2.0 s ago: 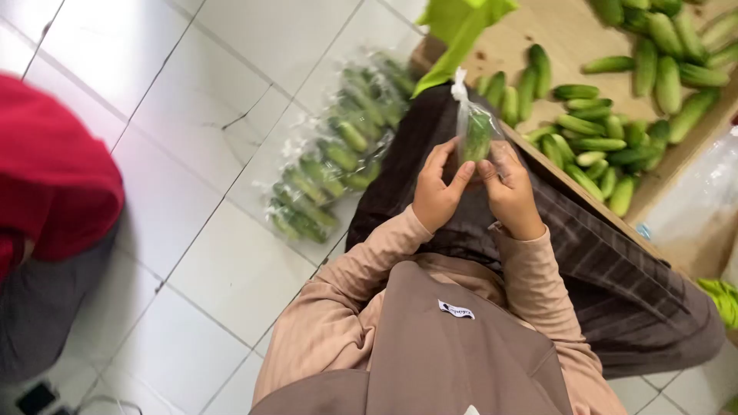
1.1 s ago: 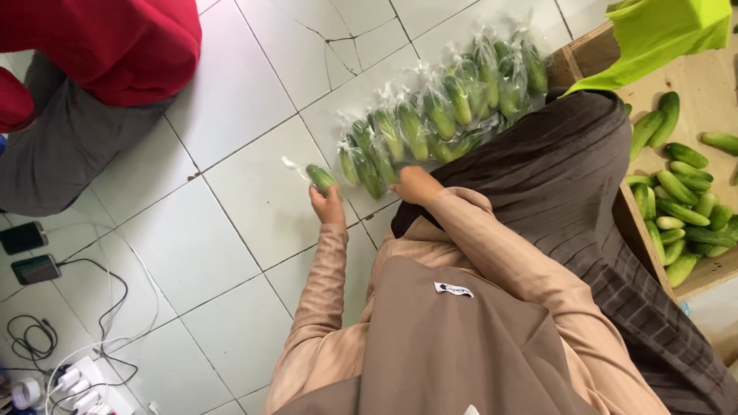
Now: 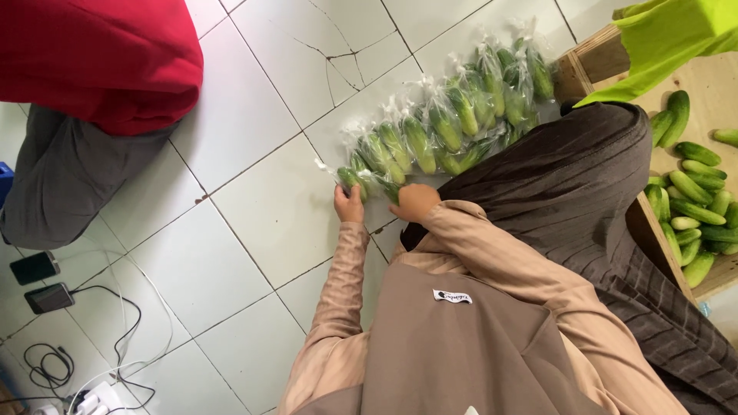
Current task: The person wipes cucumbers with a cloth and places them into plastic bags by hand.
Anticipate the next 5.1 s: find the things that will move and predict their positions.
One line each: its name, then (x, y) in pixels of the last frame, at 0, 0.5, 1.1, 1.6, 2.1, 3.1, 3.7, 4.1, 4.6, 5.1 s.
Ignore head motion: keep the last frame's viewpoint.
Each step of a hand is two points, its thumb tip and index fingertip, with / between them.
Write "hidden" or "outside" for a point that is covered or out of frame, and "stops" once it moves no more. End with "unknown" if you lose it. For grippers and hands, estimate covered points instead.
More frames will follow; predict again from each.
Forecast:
cucumber in a knotted clear bag: (351, 181) (349, 177) (331, 187) (331, 187) (340, 186) (344, 172) (354, 166) (371, 184) stops
cucumber in a knotted clear bag: (382, 184) (370, 175) (348, 180) (359, 168) stops
lime green cloth: (666, 41) (666, 41) (666, 41) (666, 41) (666, 41) (666, 41) (666, 41) (666, 41) (687, 48) outside
left hand: (359, 185)/(352, 184) (355, 182)/(353, 185) (340, 188)/(340, 196) (342, 188)/(321, 186) (362, 187)/(331, 184) (359, 173)/(342, 169) (368, 169)/(336, 161) (535, 135)/(533, 107) (645, 75)/(638, 24) (717, 97)/(733, 75)
right hand: (389, 209)/(407, 208) (386, 198)/(389, 199) (367, 187)/(370, 189) (373, 196)/(370, 192) (386, 184)/(384, 184) (385, 175)/(387, 162) (423, 162)/(422, 152) (700, 109)/(702, 100) outside/(716, 64) outside

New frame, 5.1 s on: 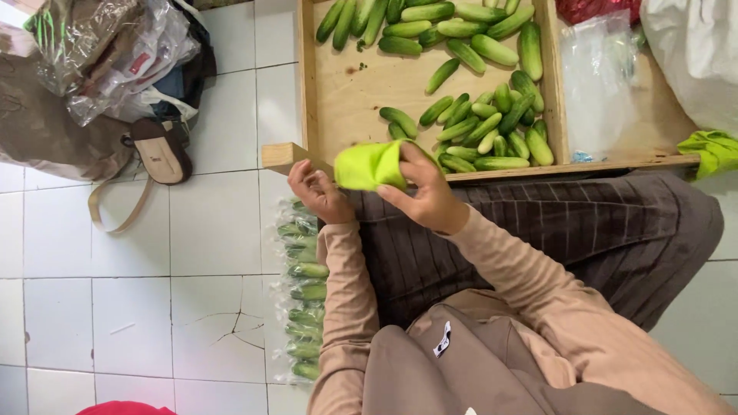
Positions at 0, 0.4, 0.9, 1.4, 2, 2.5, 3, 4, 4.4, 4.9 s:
lime green cloth: (371, 166) (444, 208) (450, 206) (474, 198) (488, 190) (468, 200) (515, 164) (469, 163) (476, 166) (486, 189)
pale green cucumber: (494, 50) (494, 50) (494, 50) (494, 50) (492, 65) (506, 60) (450, 148) (457, 155) (459, 172) (456, 176)
left hand: (318, 171)/(306, 161) (402, 124)/(398, 123) (410, 126)/(411, 113) (472, 94)/(474, 83) (502, 70)/(505, 60) (512, 51)/(504, 40) (452, 141)/(456, 128) (444, 165)/(463, 143) (466, 179)/(463, 152) (455, 189)/(462, 160)
right hand: (374, 188)/(381, 187) (451, 210)/(468, 213) (458, 207)/(470, 216) (467, 195)/(481, 204) (468, 204)/(465, 195) (475, 189)/(487, 197) (521, 176)/(519, 172) (465, 176)/(458, 150) (477, 151)/(462, 150) (469, 186)/(482, 174)

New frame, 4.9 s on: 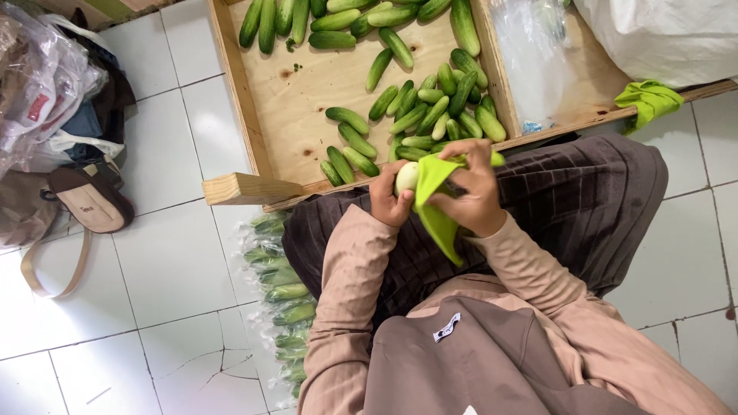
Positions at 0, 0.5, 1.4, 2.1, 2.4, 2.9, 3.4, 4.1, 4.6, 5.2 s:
lime green cloth: (438, 194) (425, 175) (429, 166) (444, 174) (442, 191) (442, 176) (423, 190) (418, 198) (449, 210) (427, 181)
pale green cucumber: (408, 179) (426, 161) (409, 173) (452, 152) (445, 162) (449, 145) (438, 138) (410, 151) (410, 158) (402, 146)
left hand: (408, 197)/(410, 163) (408, 166)/(426, 155) (389, 156)/(425, 168) (432, 168)/(449, 178) (419, 161)/(440, 170) (438, 174)/(445, 153) (410, 169)/(412, 154) (405, 152)/(412, 126) (399, 160)/(414, 133) (391, 152)/(385, 121)
right hand: (420, 197)/(431, 180) (419, 157)/(423, 147) (422, 185)/(415, 158) (488, 114)/(451, 134) (474, 119)/(447, 139) (443, 133)/(445, 129) (405, 156)/(412, 146) (407, 164)/(404, 156) (428, 156)/(398, 176) (446, 130)/(429, 155)

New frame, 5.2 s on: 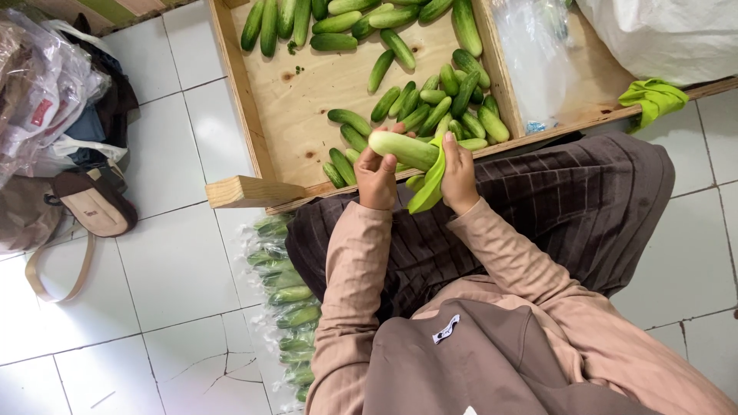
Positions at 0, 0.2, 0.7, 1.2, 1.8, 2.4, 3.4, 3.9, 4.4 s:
lime green cloth: (429, 184) (427, 181) (421, 158) (418, 164) (420, 195) (446, 152) (423, 171) (420, 168) (429, 163)
pale green cucumber: (404, 150) (397, 150) (381, 148) (395, 159) (402, 162) (399, 170) (410, 170) (410, 168) (415, 173)
left hand: (393, 156)/(386, 126) (370, 147)/(378, 125) (352, 146)/(366, 132) (376, 142)/(377, 143) (404, 161)/(377, 155) (420, 170)/(392, 151) (423, 167)/(408, 151) (420, 164)/(408, 146) (431, 170)/(415, 154)
right hand: (448, 134)/(431, 158) (452, 136)/(433, 156) (447, 172)/(414, 146) (402, 188)/(412, 149) (447, 156)/(433, 169) (472, 157)/(442, 143) (418, 167)/(423, 150) (413, 162)/(419, 154) (420, 169)/(429, 148)

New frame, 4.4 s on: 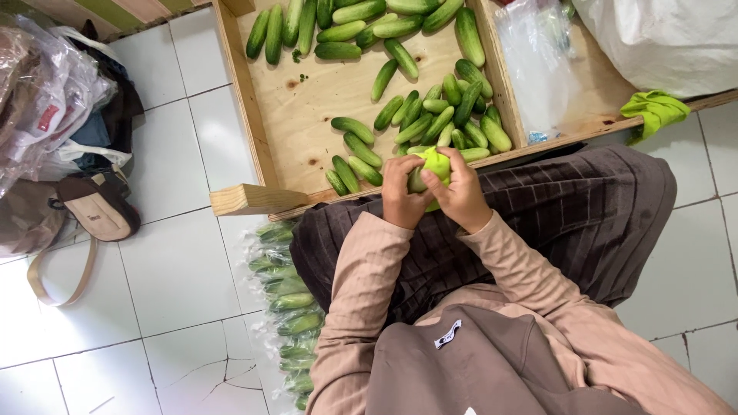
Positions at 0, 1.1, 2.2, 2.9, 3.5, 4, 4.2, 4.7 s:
lime green cloth: (435, 167) (432, 160) (446, 192) (434, 210) (453, 220) (443, 209) (439, 192) (399, 193)
pale green cucumber: (421, 176) (429, 172) (457, 155) (432, 176) (428, 178) (418, 169) (406, 160) (389, 155)
left hand: (437, 174)/(421, 158) (412, 162)/(434, 178) (428, 163)/(419, 184) (423, 167)/(439, 151) (416, 169)/(429, 150) (409, 170)/(406, 151) (392, 158)/(380, 149) (367, 158)/(381, 160)
right hand: (426, 172)/(435, 152) (422, 167)/(438, 122) (463, 143)/(448, 141) (455, 143)/(430, 155) (432, 159)/(424, 164) (454, 152)/(441, 173) (467, 154)/(449, 163) (402, 191)/(386, 164)

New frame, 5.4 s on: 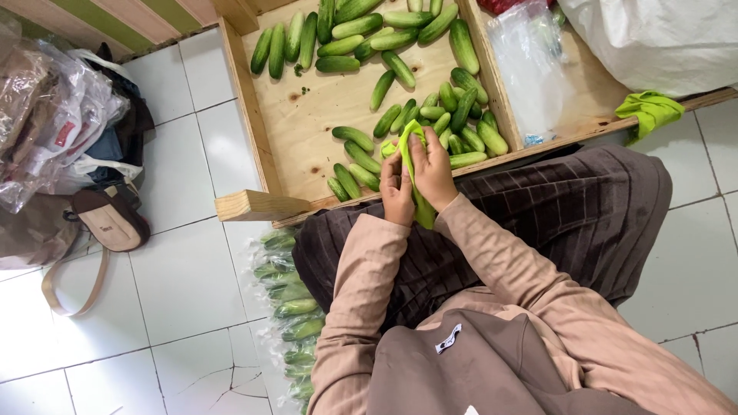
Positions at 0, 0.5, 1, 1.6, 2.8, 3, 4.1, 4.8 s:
lime green cloth: (415, 167) (429, 178) (429, 161) (432, 168) (432, 178) (427, 186) (431, 207) (377, 207)
pale green cucumber: (409, 165) (402, 171) (436, 155) (438, 152) (446, 139) (431, 147) (397, 162) (353, 210)
left hand: (403, 166)/(400, 149) (383, 162)/(396, 156) (420, 165)/(427, 167) (420, 169)/(424, 173) (408, 161)/(417, 173) (393, 155)/(398, 162) (373, 159)/(380, 137) (377, 201)/(362, 191)
right hand: (407, 135)/(400, 134) (430, 139)/(408, 142) (439, 131)/(423, 137) (449, 131)/(423, 147) (437, 140)/(426, 143) (427, 144)/(419, 163) (439, 152)/(431, 172) (385, 197)/(352, 166)

